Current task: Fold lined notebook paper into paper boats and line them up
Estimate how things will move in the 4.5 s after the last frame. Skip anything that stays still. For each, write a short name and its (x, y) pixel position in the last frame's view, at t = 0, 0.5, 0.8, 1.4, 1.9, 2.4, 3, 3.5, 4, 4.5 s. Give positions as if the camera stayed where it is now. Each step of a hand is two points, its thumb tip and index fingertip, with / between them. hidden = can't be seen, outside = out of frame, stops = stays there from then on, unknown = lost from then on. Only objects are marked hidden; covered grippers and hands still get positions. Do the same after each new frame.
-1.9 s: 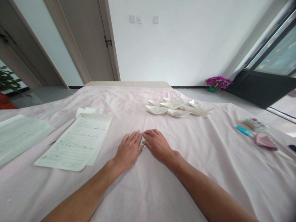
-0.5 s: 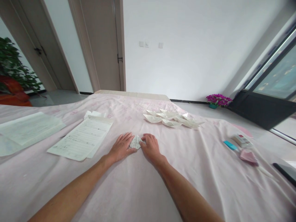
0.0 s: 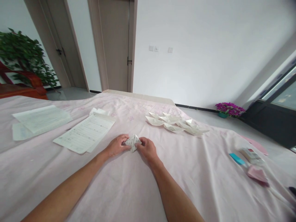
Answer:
folded lined paper boat: (133, 142) (132, 143) (133, 144) (130, 146) (128, 146) (132, 139) (130, 145) (130, 145) (130, 147) (132, 145)
left hand: (131, 147)/(132, 143) (128, 147)/(131, 144) (128, 148)/(129, 146) (125, 143)/(125, 144) (123, 143)/(126, 143) (127, 140)/(130, 138) (128, 140)/(132, 137) (129, 142)/(130, 141) (129, 141)/(126, 146) (130, 141)/(132, 141)
right hand: (137, 145)/(137, 142) (134, 148)/(137, 150) (135, 148)/(137, 150) (140, 146)/(134, 144) (135, 144)/(131, 142) (138, 139)/(135, 135) (135, 141)/(131, 139) (134, 140)/(132, 143) (134, 140)/(133, 144) (136, 138)/(134, 143)

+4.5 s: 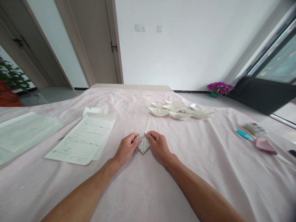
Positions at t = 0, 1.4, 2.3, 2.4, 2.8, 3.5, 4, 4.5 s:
folded lined paper boat: (143, 142) (140, 137) (141, 132) (142, 132) (142, 133) (140, 134) (141, 138) (139, 139)
left hand: (141, 139)/(142, 138) (130, 132)/(132, 133) (128, 130)/(129, 130) (130, 131)/(130, 129) (131, 136)/(131, 137) (135, 139)/(135, 141) (135, 141)/(133, 144) (135, 141)/(134, 131)
right hand: (147, 135)/(146, 140) (153, 133)/(150, 134) (155, 129)/(156, 132) (155, 129)/(156, 132) (156, 130)/(156, 133) (146, 140)/(142, 136) (146, 143)/(145, 144) (146, 141)/(147, 143)

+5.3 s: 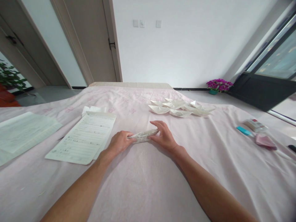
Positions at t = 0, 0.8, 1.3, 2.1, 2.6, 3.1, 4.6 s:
left hand: (136, 139)/(132, 143) (134, 139)/(137, 134) (140, 143)/(141, 139) (138, 138)/(139, 138) (138, 139)/(139, 139) (137, 141)/(139, 140) (132, 147)/(139, 139)
right hand: (150, 136)/(150, 124) (152, 134)/(151, 129) (153, 137)/(149, 134) (146, 138)/(144, 136) (147, 138)/(144, 137) (149, 138)/(147, 140) (153, 147)/(147, 143)

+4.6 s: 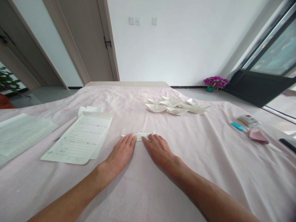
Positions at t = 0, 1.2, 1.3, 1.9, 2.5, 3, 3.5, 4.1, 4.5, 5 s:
left hand: (129, 145)/(136, 138) (118, 145)/(126, 138) (118, 144)/(125, 138) (125, 140)/(124, 135) (122, 141)/(124, 135) (127, 144)/(132, 139) (129, 143)/(134, 142) (129, 141)/(133, 139) (131, 142)/(133, 142) (132, 142)/(135, 142)
right hand: (149, 145)/(144, 141) (162, 139)/(156, 134) (162, 139)/(157, 135) (154, 131)/(153, 128) (156, 135)/(152, 130) (153, 140)/(146, 139) (150, 143)/(142, 138) (146, 143)/(142, 140) (145, 143)/(141, 139) (143, 135)/(143, 140)

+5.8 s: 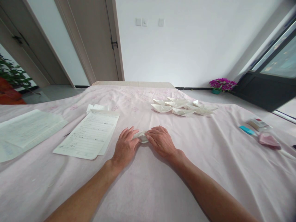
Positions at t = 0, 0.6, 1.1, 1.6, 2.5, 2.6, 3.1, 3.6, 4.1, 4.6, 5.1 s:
left hand: (139, 141)/(141, 141) (139, 141)/(141, 142) (133, 140)/(139, 137) (128, 140)/(136, 137) (130, 141)/(137, 138) stops
right hand: (148, 136)/(145, 137) (148, 137)/(144, 137) (152, 134)/(148, 134) (154, 135)/(150, 133) (155, 135)/(150, 135) stops

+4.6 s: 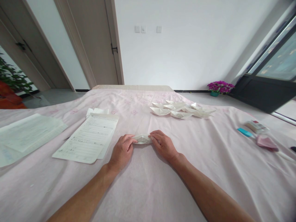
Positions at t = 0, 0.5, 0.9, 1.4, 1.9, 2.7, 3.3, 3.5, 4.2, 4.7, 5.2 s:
right hand: (152, 137)/(148, 139) (152, 137)/(148, 139) (152, 137)/(148, 139) (152, 137)/(148, 140) (152, 137)/(148, 139) (152, 138)/(148, 139) (152, 138)/(148, 140) (152, 138)/(148, 140) (153, 138)/(148, 138) (152, 142)/(148, 142) (148, 146)/(148, 147)

